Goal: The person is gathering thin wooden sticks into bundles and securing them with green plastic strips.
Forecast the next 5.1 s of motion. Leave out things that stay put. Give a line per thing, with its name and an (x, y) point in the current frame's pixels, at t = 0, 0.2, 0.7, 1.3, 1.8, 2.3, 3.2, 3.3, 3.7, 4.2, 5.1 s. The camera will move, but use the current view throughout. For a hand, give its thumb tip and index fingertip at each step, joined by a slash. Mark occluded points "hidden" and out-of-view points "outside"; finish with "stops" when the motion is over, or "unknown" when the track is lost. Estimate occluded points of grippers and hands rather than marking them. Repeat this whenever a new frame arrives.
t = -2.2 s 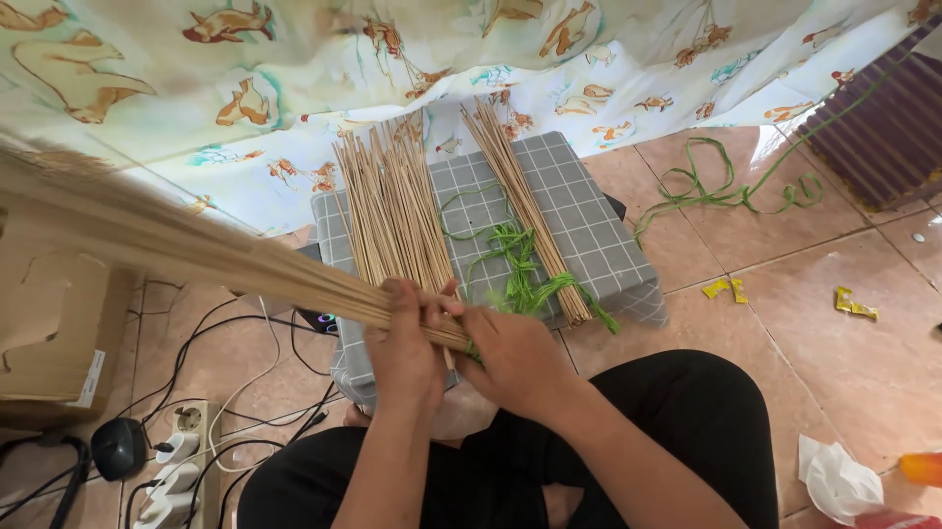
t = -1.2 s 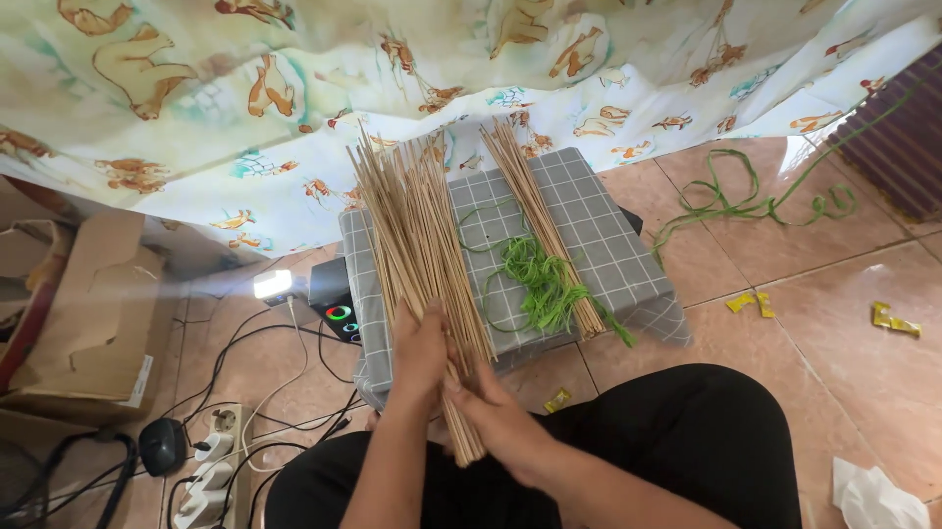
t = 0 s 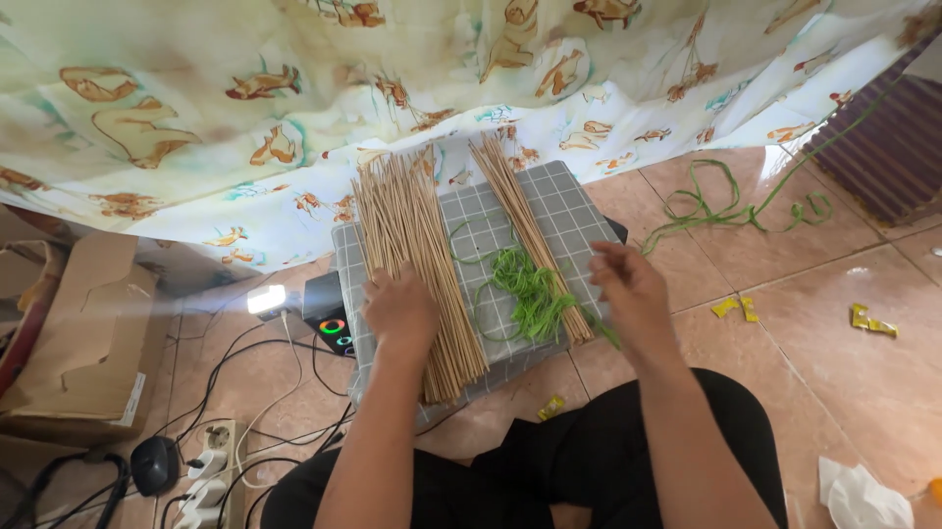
second bundle of wooden sticks: (530, 235) (530, 235) (526, 226) (560, 208) (530, 213) (499, 203) (330, 267) (313, 278) (322, 235) (298, 254) (352, 256)
green plastic tie: (565, 304) (565, 304) (566, 294) (632, 272) (586, 264) (580, 265) (487, 287) (475, 317) (466, 367) (443, 365) (444, 379)
left hand: (424, 292)/(402, 271) (428, 282)/(393, 267) (449, 319)/(406, 287) (434, 305)/(402, 278) (502, 318)/(490, 299) (532, 207)/(513, 233) (424, 248)/(409, 253) (419, 265)/(397, 273) (434, 312)/(430, 268) (413, 291)/(407, 278) (426, 286)/(433, 286)
right hand: (594, 265)/(593, 245) (613, 270)/(609, 256) (557, 307)/(582, 265) (636, 290)/(643, 243) (573, 283)/(585, 255) (566, 283)/(572, 247) (592, 275)/(585, 238) (586, 280)/(585, 238) (482, 385)/(469, 327) (470, 390)/(459, 382) (471, 377)/(456, 370)

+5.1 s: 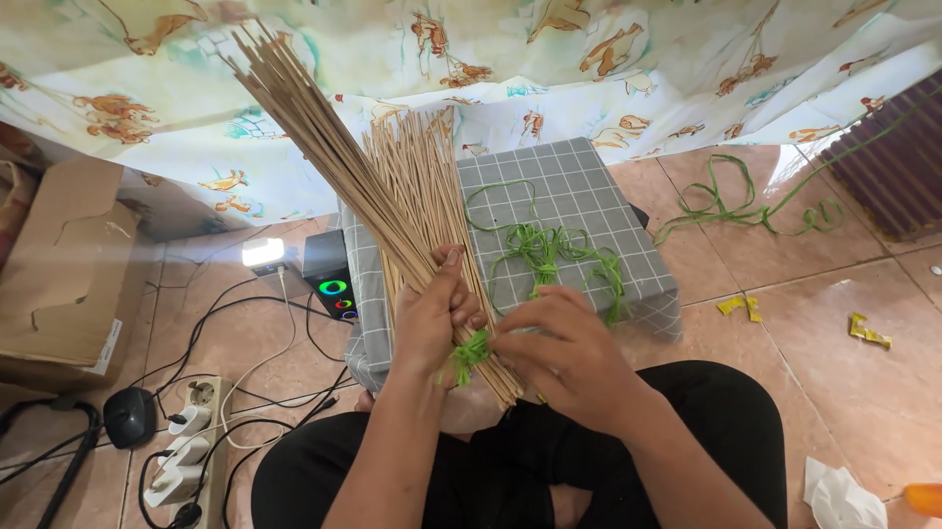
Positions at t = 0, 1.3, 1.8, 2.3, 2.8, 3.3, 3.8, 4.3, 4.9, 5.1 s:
second bundle of wooden sticks: (377, 210) (383, 221) (295, 242) (294, 254) (235, 297) (429, 234) (496, 242) (446, 227) hidden hidden
green plastic tie: (471, 353) (482, 366) (500, 337) (505, 333) (567, 244) (579, 255) stops
left hand: (454, 252)/(459, 253) (436, 261)/(455, 284) (424, 266)/(437, 281) (433, 272)/(445, 287) (282, 276)/(312, 293) (490, 297)/(498, 319) (464, 282)/(426, 258) (451, 291)/(426, 260) (454, 284)/(429, 258) (458, 287)/(434, 257)
right hand: (502, 353)/(487, 344) (549, 314)/(557, 344) (479, 362)/(496, 301) (493, 361)/(489, 298) (555, 250)/(569, 230) (496, 380)/(497, 353) (509, 339)/(497, 350) (474, 290)/(479, 294) (490, 298)/(499, 277) (486, 295)/(495, 266)

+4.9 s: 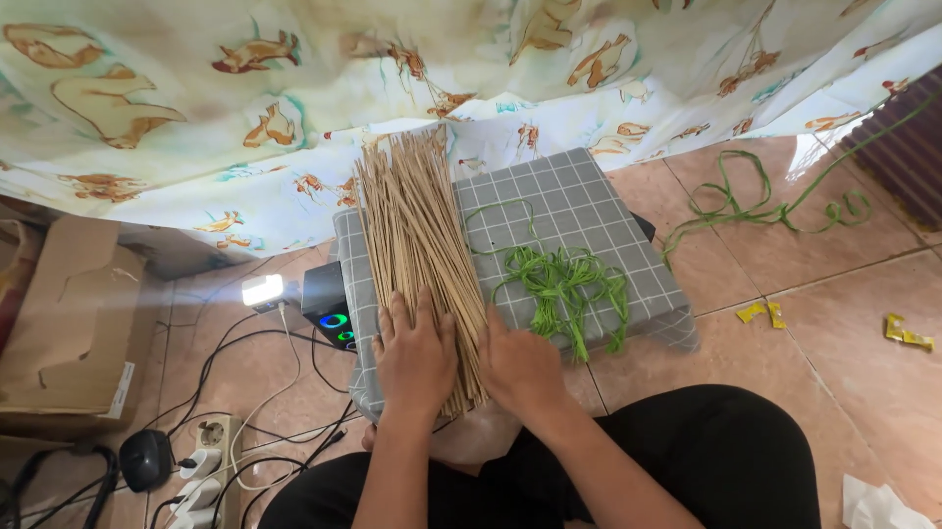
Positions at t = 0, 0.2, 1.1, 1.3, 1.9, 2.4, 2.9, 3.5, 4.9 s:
third bundle of wooden sticks: hidden hidden hidden hidden (380, 272) (377, 265) (378, 262) (376, 268) (360, 277)
left hand: (448, 318)/(422, 290) (453, 320)/(428, 289) (389, 317)/(369, 322) (386, 313)/(375, 315) (405, 304)/(380, 312) (400, 299)/(386, 305) (392, 297)/(382, 298) (396, 293)/(387, 302) (373, 295)/(363, 288)
right hand: (485, 331)/(496, 306) (482, 328)/(492, 294) (473, 331)/(476, 309) (473, 331)/(476, 310) (473, 343)/(475, 316) (476, 348)/(473, 318) (478, 353)/(474, 319) (475, 353)/(474, 318) (471, 352)/(470, 319)

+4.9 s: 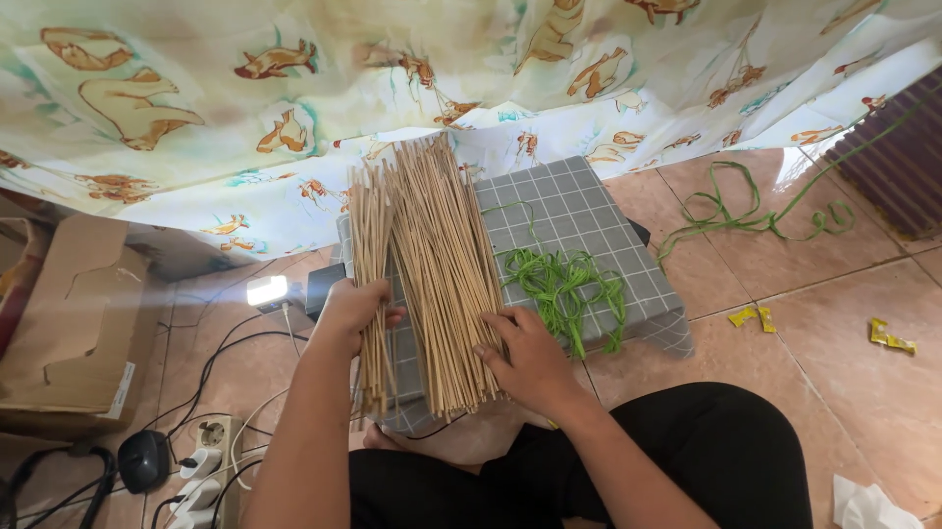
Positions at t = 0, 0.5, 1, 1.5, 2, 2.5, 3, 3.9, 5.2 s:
third bundle of wooden sticks: (371, 279) (383, 279) (382, 278) (384, 281) (379, 286) (377, 288) (375, 290) (493, 177) (285, 204)
left hand: (385, 296)/(373, 291) (413, 298)/(390, 303) (410, 295)/(385, 297) (411, 294)/(390, 298) (407, 292)/(382, 292) (402, 295)/(389, 297) (401, 285)/(396, 297) (497, 298)/(497, 289) (377, 279)/(378, 264)
right hand: (482, 349)/(480, 318) (483, 349)/(478, 319) (482, 348)/(482, 319) (484, 349)/(481, 320) (487, 350)/(482, 320) (486, 349)/(484, 321) (486, 349)/(484, 321) (513, 350)/(537, 192) (576, 303)/(570, 288)

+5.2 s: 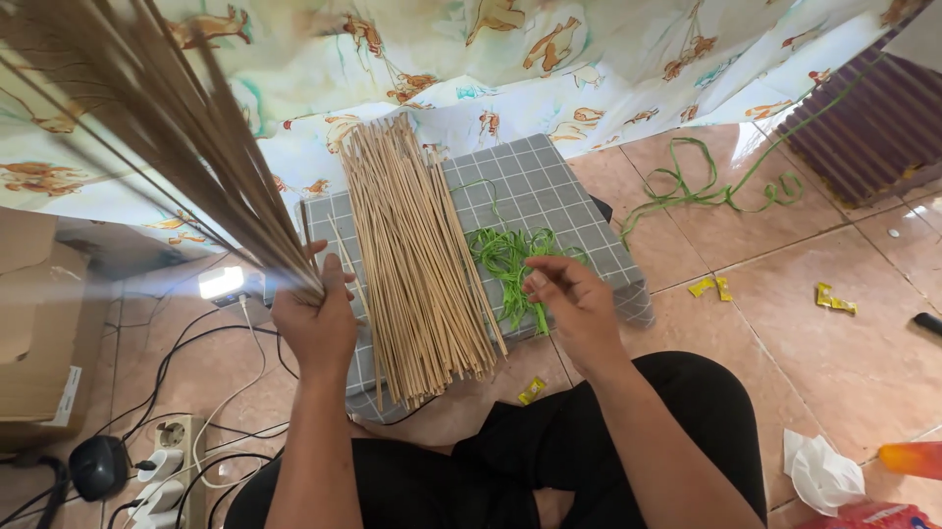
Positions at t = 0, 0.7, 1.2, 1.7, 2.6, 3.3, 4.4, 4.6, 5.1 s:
third bundle of wooden sticks: (221, 184) (148, 254) (226, 176) (250, 181) (277, 224) (279, 227) (173, 187) (269, 158) (452, 125)
long green plastic strip: hidden hidden hidden hidden hidden hidden (492, 241) (494, 223) (506, 203)
small bunch of wooden sticks: hidden hidden hidden (462, 285) (483, 239) hidden hidden hidden hidden
left hand: (328, 261)/(329, 245) (304, 264)/(299, 245) (318, 267)/(321, 251) (338, 268)/(347, 263) (354, 281)/(375, 316) (408, 292)/(424, 286) (328, 259)/(318, 234) (350, 245)/(355, 231) (452, 229)/(449, 235)
right hand: (534, 277)/(529, 263) (524, 286)/(516, 273) (518, 291)/(513, 276) (462, 338)/(472, 308) (542, 307)/(536, 284) (465, 363)/(444, 332) (505, 231)/(496, 203) (504, 199)/(493, 197) (528, 166)/(516, 155)

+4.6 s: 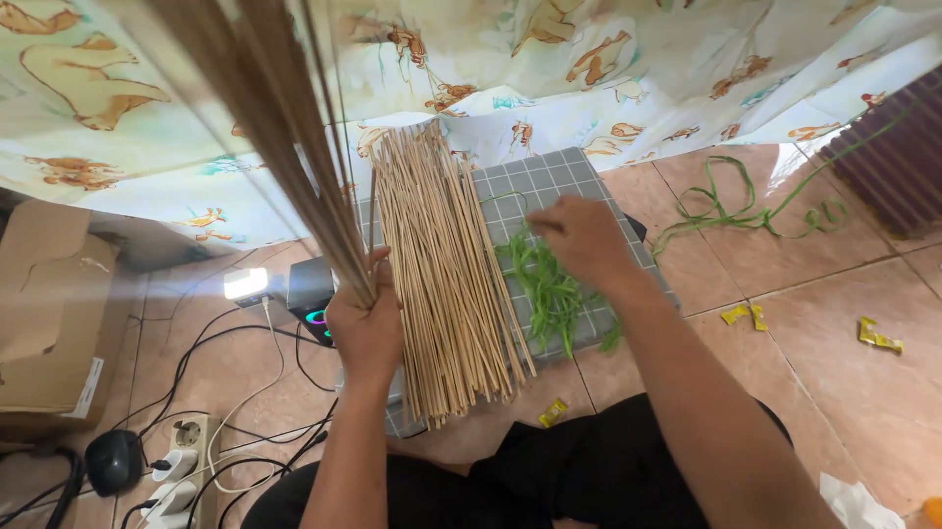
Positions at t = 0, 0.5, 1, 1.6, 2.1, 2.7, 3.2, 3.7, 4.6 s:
third bundle of wooden sticks: (309, 176) (498, 152) (445, 189) (432, 191) (368, 199) (219, 201) (385, 210) (325, 224) (311, 223)
long green plastic strip: (530, 250) (550, 237) (695, 243) (685, 249) (678, 286) (481, 304) (499, 346) (492, 304) (647, 396)
left hand: (383, 268)/(389, 253) (491, 260)/(486, 264) (424, 328)/(423, 321) (478, 326)/(479, 306) (452, 335)/(447, 317) (345, 290)/(349, 284) (472, 333)/(478, 323) (425, 303)/(438, 294) (463, 295)/(478, 335)
right hand: (542, 226)/(530, 223) (577, 200)/(564, 188) (842, 213)/(873, 180) (723, 238)/(727, 194) (722, 267)/(760, 238) (801, 320)/(910, 300) (595, 356)/(605, 271) (563, 319)/(556, 311) (488, 403)/(470, 387)

